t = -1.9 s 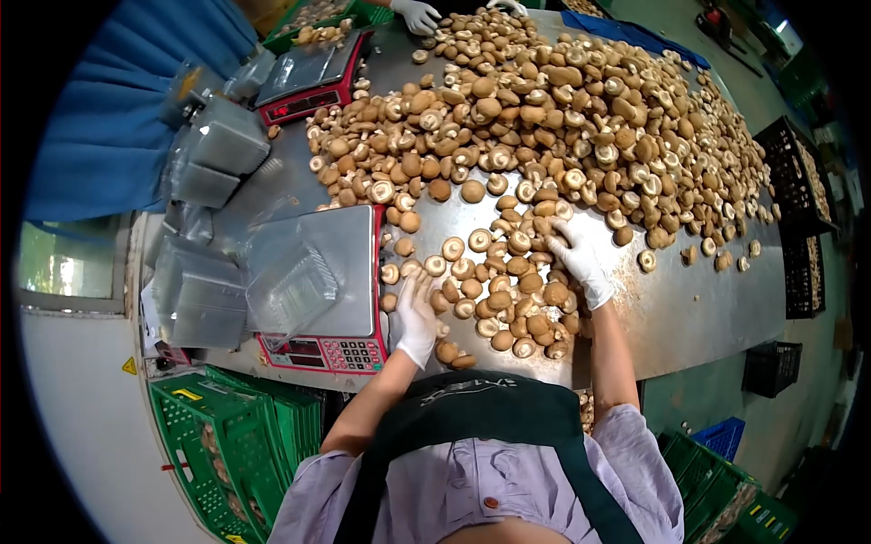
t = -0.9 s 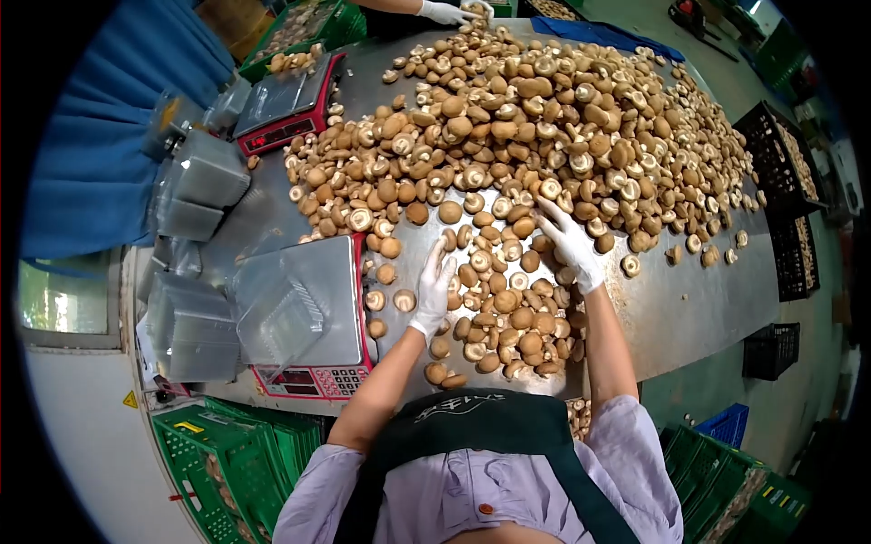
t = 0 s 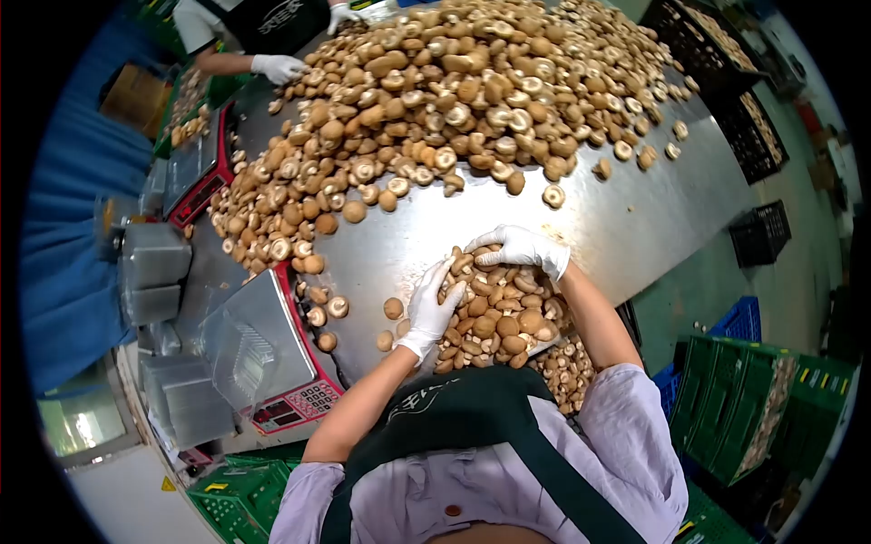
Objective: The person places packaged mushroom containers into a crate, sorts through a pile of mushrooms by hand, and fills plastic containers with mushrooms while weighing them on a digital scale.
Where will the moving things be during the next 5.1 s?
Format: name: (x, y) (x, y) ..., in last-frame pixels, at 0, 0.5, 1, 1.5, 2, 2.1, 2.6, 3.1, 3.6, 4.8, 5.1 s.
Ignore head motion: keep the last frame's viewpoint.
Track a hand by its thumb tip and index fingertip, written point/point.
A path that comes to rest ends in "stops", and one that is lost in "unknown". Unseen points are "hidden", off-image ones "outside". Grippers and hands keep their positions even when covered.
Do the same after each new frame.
heap of brown mushrooms: (497, 313) (552, 336) (607, 349) (606, 362) hidden hidden hidden hidden hidden hidden hidden
small bunch of brown mushrooms: hidden hidden (458, 340) (458, 340) (448, 344) (452, 345) (462, 358) (543, 368) (601, 372) hidden hidden
left hand: (465, 286)/(449, 258) (541, 313)/(535, 283) (590, 378)/(607, 345) (386, 358)/(362, 333) (433, 384)/(406, 336) (439, 381)/(418, 332) (432, 384)/(425, 345) (513, 368)/(527, 349) (584, 385)/(596, 370) (476, 293)/(465, 265) unknown
right hand: (476, 262)/(469, 251) (552, 302)/(550, 281) (615, 362)/(607, 342) (638, 307)/(639, 297) (493, 265)/(501, 237) (452, 274)/(454, 244) (433, 338)/(434, 321) (522, 339)/(521, 323) (611, 347)/(612, 340) (481, 69)/(490, 48) (460, 78)/(472, 52)

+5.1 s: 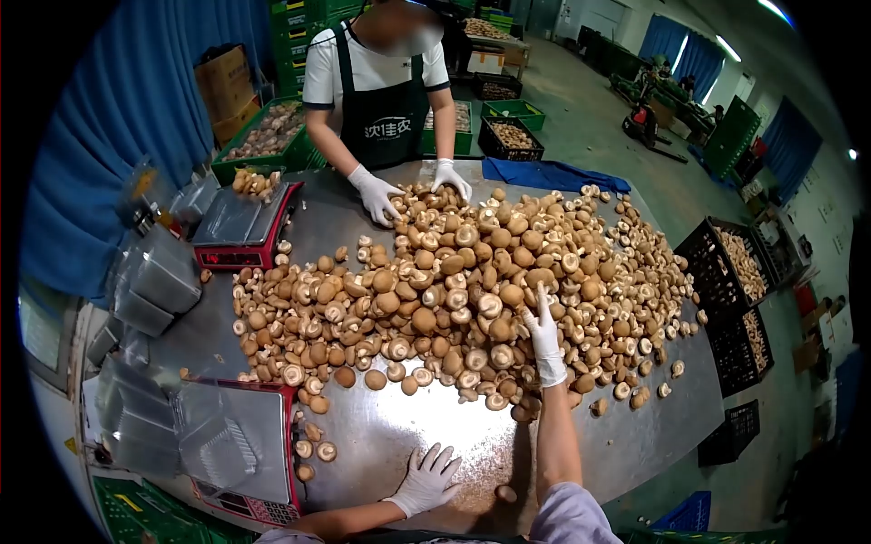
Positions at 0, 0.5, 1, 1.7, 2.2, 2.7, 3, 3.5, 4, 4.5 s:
large pile of brown mushrooms: (483, 292) (486, 300) (455, 321) (441, 327) (431, 328) (420, 335) (438, 340) stops
handful of brown mushrooms: hidden hidden hidden hidden hidden hidden hidden (376, 479) (401, 499) (415, 490)
right hand: (520, 309)/(538, 283) (454, 327)/(468, 295) (405, 367)/(414, 332) (455, 293)/(468, 267) (361, 336)/(368, 317) (424, 381)/(435, 357) (432, 437)/(437, 413) (472, 479)/(485, 457) (473, 494)/(480, 480) (474, 488)/(476, 480)

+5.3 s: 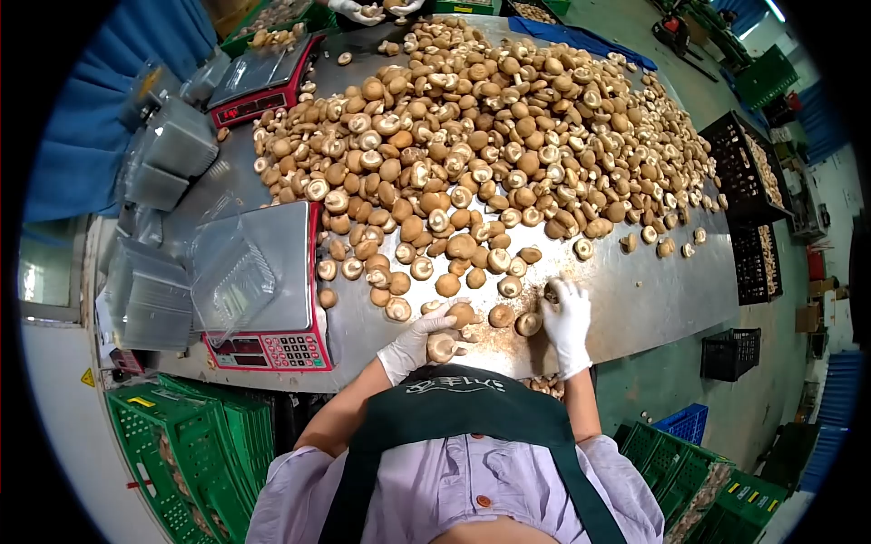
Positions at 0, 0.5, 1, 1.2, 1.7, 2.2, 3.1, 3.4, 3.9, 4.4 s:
handful of brown mushrooms: (449, 333) (453, 346) (442, 343) (447, 347) (447, 345) (450, 337) (209, 287) (247, 279) (238, 290) (238, 290)
handful of brown mushrooms: hidden hidden hidden hidden hidden hidden hidden hidden (380, 305) (390, 288)
left hand: (454, 322)/(468, 303) (454, 307)/(480, 328) (438, 310)/(472, 308) (442, 315)/(472, 317) (449, 317)/(468, 314) (446, 307)/(470, 317) (214, 283)/(193, 258) (247, 285)/(228, 258) (388, 310)/(379, 287) (401, 297)/(381, 268)
right hand: (541, 303)/(546, 284) (498, 319)/(500, 291) (479, 307)/(481, 282) (498, 286)/(501, 269) (457, 258)/(461, 232) (492, 266)/(491, 254) (507, 257)/(507, 244) (468, 269)/(462, 257) (466, 282)/(460, 261) (436, 248)/(431, 214)

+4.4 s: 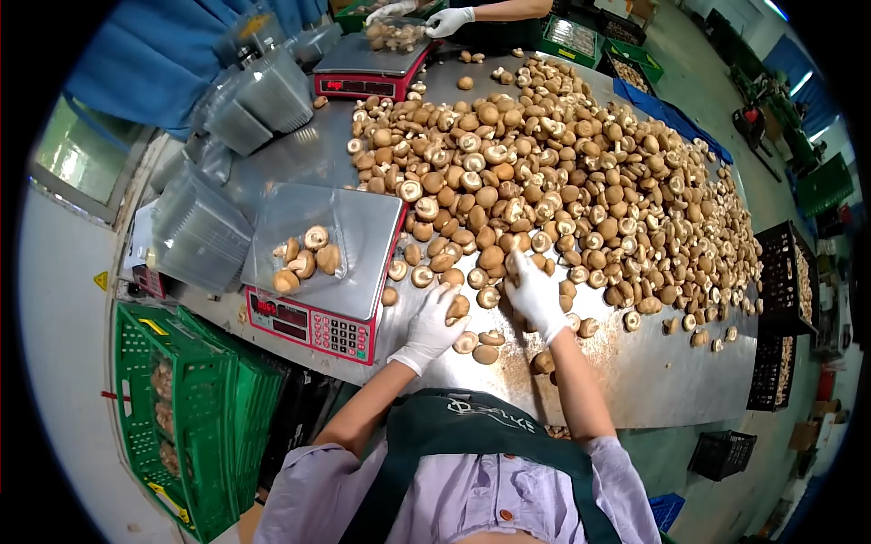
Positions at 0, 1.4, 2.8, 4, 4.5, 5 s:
handful of brown mushrooms: (457, 307) (471, 352) (454, 350) (292, 245) (292, 253) (292, 253)
left hand: (464, 318)/(455, 286) (466, 315)/(498, 324) (451, 354)/(480, 317) (312, 259)/(303, 238) (461, 275)/(462, 260) (433, 283)/(431, 264)
right hand: (510, 283)/(514, 250) (493, 324)/(489, 305) (493, 289)/(493, 261) (514, 335)/(509, 317) (511, 340)/(506, 324) (504, 309)/(506, 292)

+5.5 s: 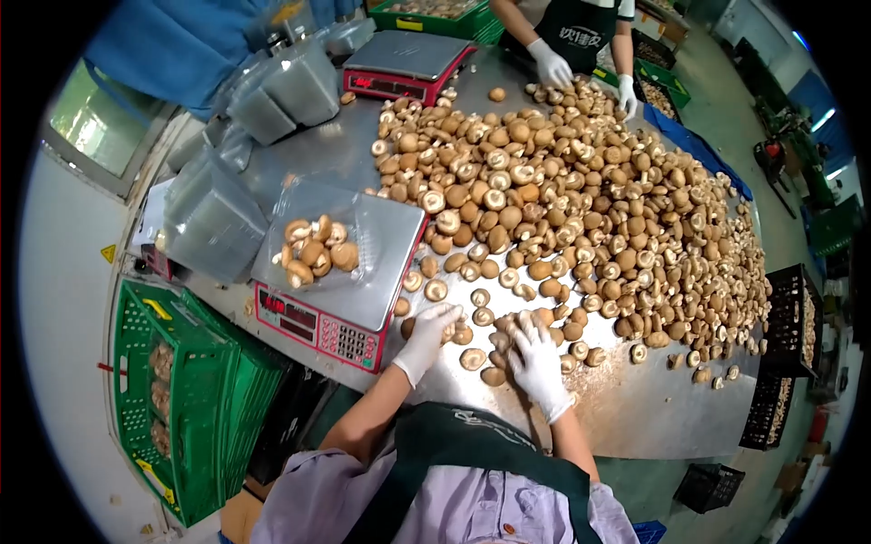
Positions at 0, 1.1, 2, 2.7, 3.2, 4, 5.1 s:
dark brown mushroom: hidden (513, 318) (579, 327) (644, 435) hidden hidden hidden
handful of brown mushrooms: (449, 328) (470, 292) (490, 337) (513, 368) (512, 371) (506, 358) (505, 366)
left hand: (457, 310)/(463, 310) (467, 319)/(482, 295) (496, 332)/(510, 318) (512, 366)/(530, 356) (512, 369)/(529, 358) (499, 356)/(515, 347) (510, 357)/(521, 353)
right hand: (511, 350)/(511, 327) (508, 317)/(512, 307) (595, 339)/(577, 315) (632, 443)/(655, 423) (627, 482)/(640, 488) (604, 300)/(622, 283) (577, 262)/(577, 252)

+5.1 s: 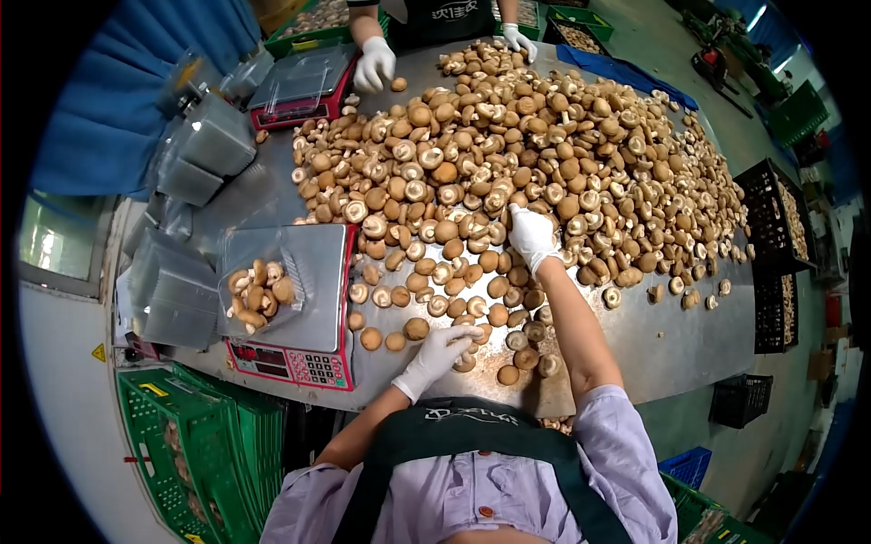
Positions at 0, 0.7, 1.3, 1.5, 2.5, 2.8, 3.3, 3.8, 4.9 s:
handful of brown mushrooms: (465, 351) (469, 366) (469, 363) (468, 369) (456, 349) (456, 351) (439, 364) (249, 295) (222, 304)
clear plastic clamshell container: (260, 283) (260, 283) (260, 283) (260, 283) (260, 283) (260, 283) (260, 283) (260, 283) (234, 290)
left hand: (468, 341)/(479, 333) (474, 342)/(489, 343) (463, 328)/(494, 349) (457, 333)/(494, 348) (439, 343)/(472, 330) (443, 337)/(471, 325) (430, 341)/(455, 344) (273, 299)/(240, 262) (202, 310)/(194, 290)
right hand: (516, 225)/(514, 214) (565, 217)/(569, 196) (494, 298)/(489, 265) (462, 239)/(463, 215) (467, 258)/(471, 237) (500, 264)/(490, 237) (437, 332)/(425, 319) (414, 305)/(406, 300) (291, 287)/(291, 266)

